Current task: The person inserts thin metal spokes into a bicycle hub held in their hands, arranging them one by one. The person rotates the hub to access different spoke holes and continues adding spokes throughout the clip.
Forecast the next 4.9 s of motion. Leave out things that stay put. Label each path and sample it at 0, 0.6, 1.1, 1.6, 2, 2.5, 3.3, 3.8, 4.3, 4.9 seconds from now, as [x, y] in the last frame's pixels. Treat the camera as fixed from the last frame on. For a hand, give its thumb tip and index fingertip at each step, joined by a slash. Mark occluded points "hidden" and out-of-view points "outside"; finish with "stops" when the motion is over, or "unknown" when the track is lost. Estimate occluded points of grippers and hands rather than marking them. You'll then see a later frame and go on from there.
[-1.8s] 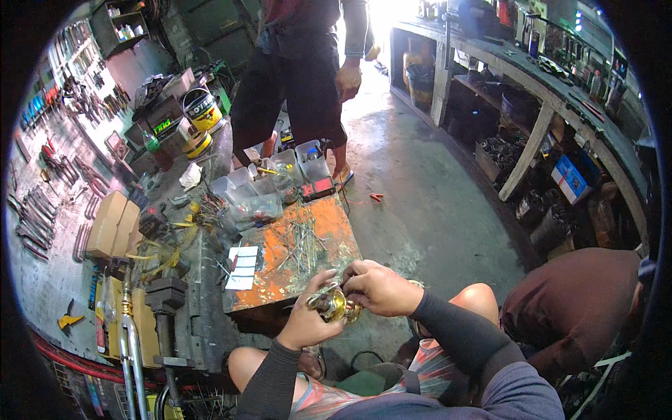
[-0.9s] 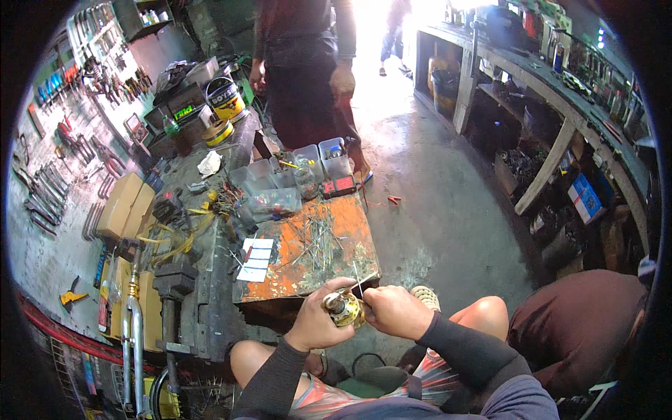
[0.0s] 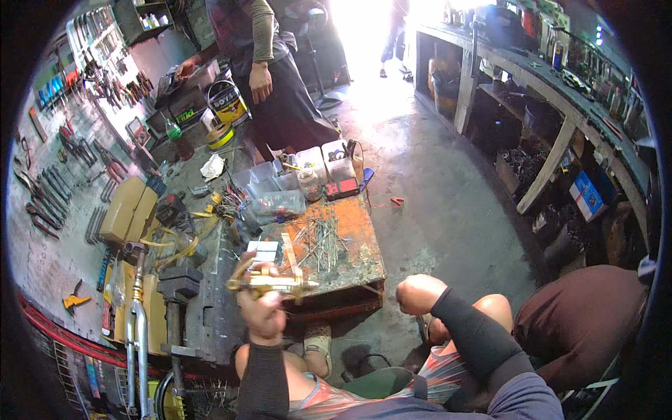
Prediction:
gold bicycle hub: [276, 283] [310, 302] [353, 319] [353, 315] [341, 300] [340, 297] [291, 283] [320, 276] [331, 263] [337, 292]
thin metal spoke: [350, 284] [336, 262] hidden hidden hidden hidden hidden hidden hidden hidden
thin metal spoke: hidden hidden hidden hidden hidden [359, 283] [346, 245] hidden hidden hidden
left hand: [279, 300]/[259, 256] [311, 314]/[300, 260] [352, 333]/[354, 276] [352, 330]/[349, 275] [356, 314]/[344, 273] [353, 307]/[336, 266] [275, 285]/[286, 255] [295, 273]/[310, 264] [321, 285]/[330, 266] [356, 300]/[343, 271]
right hand: [402, 301]/[405, 299] [351, 251]/[355, 257] [355, 288]/[347, 278] [355, 281]/[353, 288] [363, 313]/[361, 306] [364, 295]/[365, 288] [365, 255]/[364, 253] [344, 298]/[339, 287] [356, 274]/[349, 271] [366, 298]/[357, 289]

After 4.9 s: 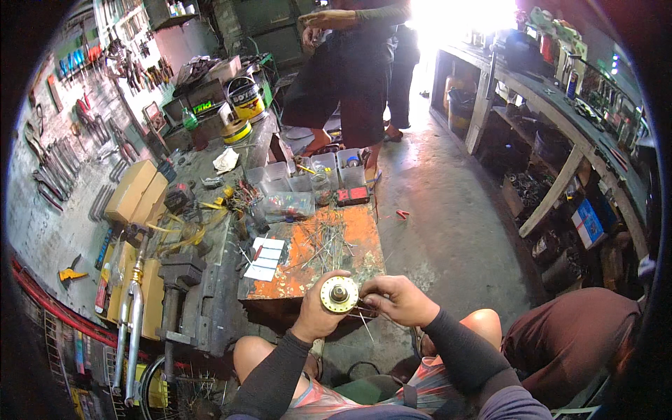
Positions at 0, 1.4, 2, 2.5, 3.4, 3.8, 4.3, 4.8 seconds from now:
gold bicycle hub: [339, 294] [342, 294] [344, 295] [349, 296] [344, 301] [351, 306] stops
left hand: [356, 304]/[347, 275] [360, 311]/[351, 275] [359, 308]/[349, 275] [360, 311]/[345, 281] [358, 317]/[357, 293] [361, 313]/[357, 289] [348, 306]/[349, 279] [349, 310]/[350, 281]
right hand: [367, 302]/[359, 293] [365, 308]/[368, 301] [365, 306]/[368, 301] [364, 300]/[365, 292] [369, 256]/[371, 235] [377, 305]/[367, 291] [359, 310]/[357, 295] [358, 313]/[355, 297]

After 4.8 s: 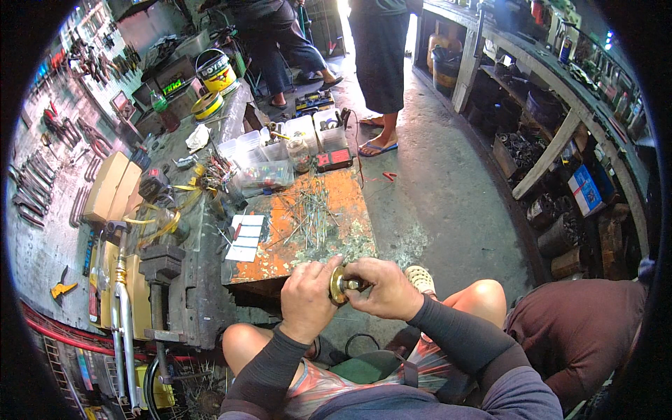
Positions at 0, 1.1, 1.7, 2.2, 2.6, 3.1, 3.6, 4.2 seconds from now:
gold bicycle hub: [340, 283] [336, 263] [345, 260] [343, 264] [344, 259] [343, 257] [347, 258] [348, 261]
thin metal spoke: hidden hidden [335, 311] [337, 312] [331, 302] [337, 308] [343, 317] [351, 318]
left hand: [340, 287]/[338, 256] [331, 278]/[313, 239] [315, 277]/[311, 261] [312, 280]/[307, 266] [314, 274]/[310, 259] [313, 266]/[309, 254] [319, 265]/[314, 254] [318, 268]/[314, 257]
right hand: [350, 291]/[345, 274] [363, 266]/[358, 253] [374, 257]/[363, 248] [369, 259]/[358, 249] [368, 258]/[357, 249] [368, 256]/[362, 248] [365, 278]/[357, 235] [368, 283]/[358, 242]

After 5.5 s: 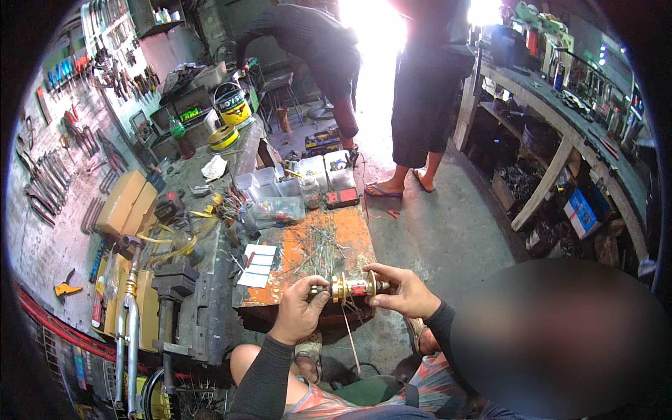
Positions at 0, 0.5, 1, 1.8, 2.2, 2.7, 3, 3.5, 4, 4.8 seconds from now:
gold bicycle hub: [355, 287] [360, 279] [357, 282] [355, 296] [348, 294] [361, 300] [365, 300] [368, 302] [344, 295] [261, 270]
thin metal spoke: [351, 338] [377, 291] [391, 302] [369, 307] [372, 288] [383, 290] [387, 280] [377, 282] hidden hidden
left hand: [329, 292]/[324, 283] [332, 290]/[328, 276] [326, 291]/[322, 275] [357, 309]/[362, 292] [341, 296]/[351, 285] [374, 319]/[357, 287] [377, 320]/[363, 288] [361, 305]/[362, 297] [344, 302]/[350, 284] [257, 272]/[258, 260]
right hand: [371, 305]/[363, 268] [383, 276]/[366, 274] [382, 273]/[366, 284] [378, 277]/[370, 264] [382, 280]/[374, 280] [391, 275]/[387, 278] [391, 265]/[392, 275] [379, 279]/[381, 280] [458, 216]/[451, 227] [391, 287]/[399, 286]

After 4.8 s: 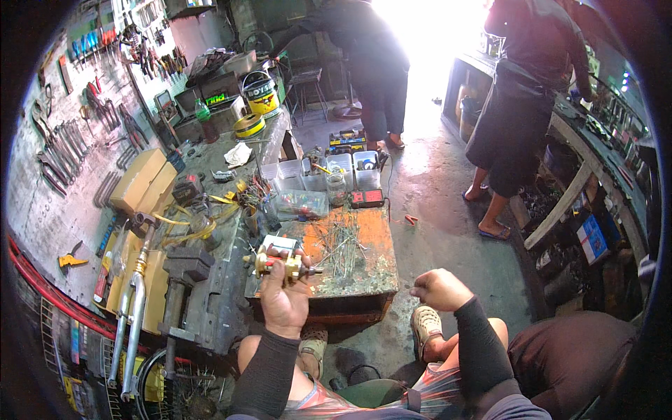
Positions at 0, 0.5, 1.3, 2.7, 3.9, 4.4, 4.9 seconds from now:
gold bicycle hub: [281, 264] [333, 288] [352, 297] [341, 293] [318, 281] [337, 290] [340, 289]
thin metal spoke: hidden hidden [372, 294] [391, 289] [359, 300] [368, 298] [368, 297]
left hand: [278, 265]/[279, 253] [330, 281]/[341, 278] [350, 287]/[358, 288] [326, 288]/[348, 280] [313, 277]/[326, 269] [340, 288]/[346, 279] [342, 290]/[349, 282]
right hand: [406, 291]/[413, 292] [367, 284]/[362, 265] [380, 296]/[385, 294] [393, 288]/[386, 288] [378, 312]/[376, 308] [379, 309]/[377, 302] [383, 305]/[378, 296]

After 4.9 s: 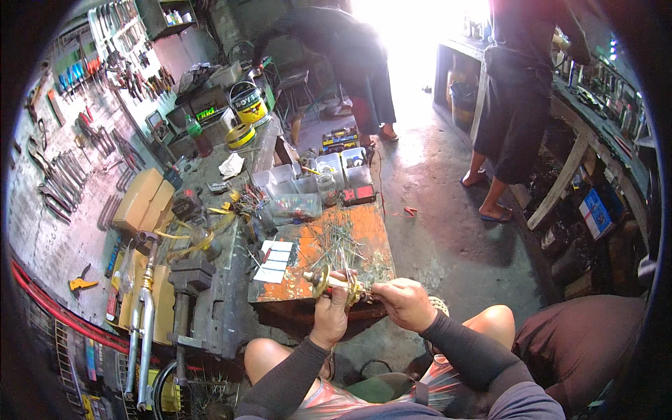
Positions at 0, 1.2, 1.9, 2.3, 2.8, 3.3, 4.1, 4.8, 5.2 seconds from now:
gold bicycle hub: [336, 286] [363, 294] [368, 297] [366, 297] [364, 295] [368, 300] [334, 282] [335, 281] [367, 303]
thin metal spoke: [365, 292] [382, 299] hidden hidden hidden [381, 293] [365, 294] hidden hidden
left hand: [337, 287]/[346, 278] [379, 298]/[381, 292] [377, 298]/[383, 290] [371, 297]/[379, 291] [375, 299]/[377, 290] [374, 298]/[377, 294] [335, 282]/[343, 276] [338, 282]/[347, 278] [371, 302]/[376, 304]
right hand: [381, 298]/[375, 290] [382, 287]/[383, 288] [381, 281]/[376, 288] [380, 287]/[381, 286] [381, 287]/[379, 280] [383, 284]/[379, 282] [373, 301]/[372, 296] [370, 311]/[371, 306] [380, 284]/[377, 288]

